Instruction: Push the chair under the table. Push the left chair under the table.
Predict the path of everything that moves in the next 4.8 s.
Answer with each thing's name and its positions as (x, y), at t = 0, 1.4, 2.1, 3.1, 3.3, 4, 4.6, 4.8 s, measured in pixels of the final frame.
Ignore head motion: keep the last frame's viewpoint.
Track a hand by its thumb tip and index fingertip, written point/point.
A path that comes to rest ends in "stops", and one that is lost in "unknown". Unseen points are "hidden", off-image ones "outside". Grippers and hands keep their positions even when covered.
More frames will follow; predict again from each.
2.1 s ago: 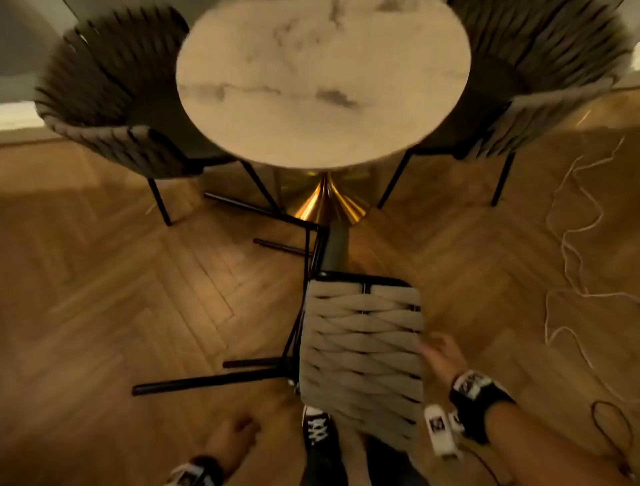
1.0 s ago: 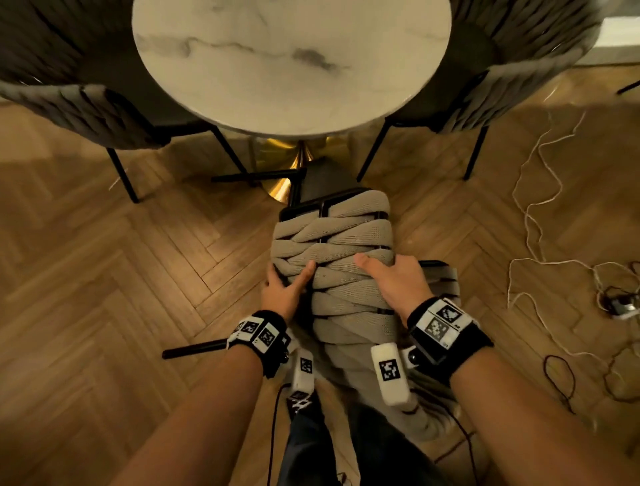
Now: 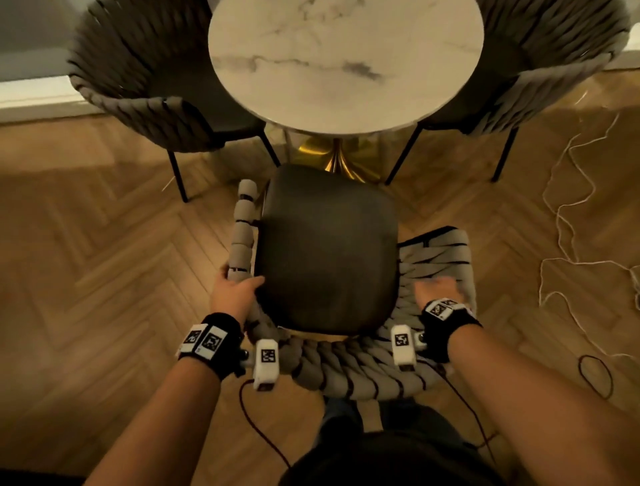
gray woven armchair: (338, 286) (358, 261) (338, 235) (374, 233) stops
gray woven armchair: (165, 80) (165, 80) (165, 80) (165, 80) (165, 80) (148, 57) (166, 60) (167, 59)
left hand: (264, 277)/(238, 262) (280, 279)/(278, 289) (254, 251)/(253, 269) (244, 232)/(249, 240) (196, 197)/(203, 204) (108, 96)/(102, 89) (130, 97)/(118, 90) (128, 91)/(121, 85)
right hand: (412, 283)/(427, 290) (470, 283)/(481, 286) (436, 252)/(456, 248) (353, 205)/(350, 197) (278, 177)/(269, 171) (148, 100)/(156, 80) (159, 105)/(173, 101) (156, 98)/(176, 96)

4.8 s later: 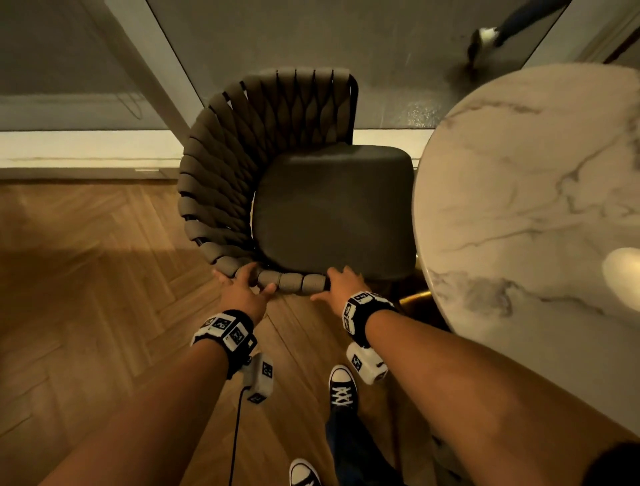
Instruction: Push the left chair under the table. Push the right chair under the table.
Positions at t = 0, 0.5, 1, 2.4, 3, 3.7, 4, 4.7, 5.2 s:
gray woven armchair: (298, 192) (305, 207) (306, 212) (312, 212) stops
left hand: (271, 285)/(254, 265) (277, 306)/(268, 290) (279, 318)/(250, 288) (289, 317)/(264, 294) (279, 369)/(286, 363) unknown
right hand: (311, 298)/(330, 280) (334, 318)/(349, 298) (332, 316)/(350, 302) (343, 319)/(348, 310) (370, 369)/(364, 363) unknown

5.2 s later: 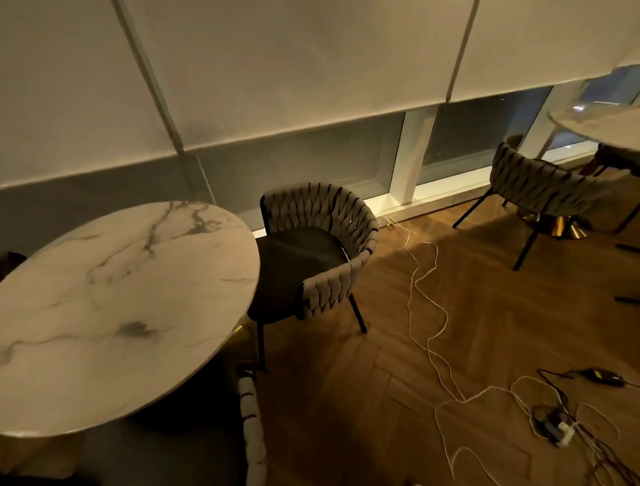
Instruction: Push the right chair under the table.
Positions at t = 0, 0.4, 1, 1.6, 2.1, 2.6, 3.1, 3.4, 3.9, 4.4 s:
gray woven armchair: (310, 253) (310, 253) (310, 253) (315, 234) (312, 234) (311, 239) stops

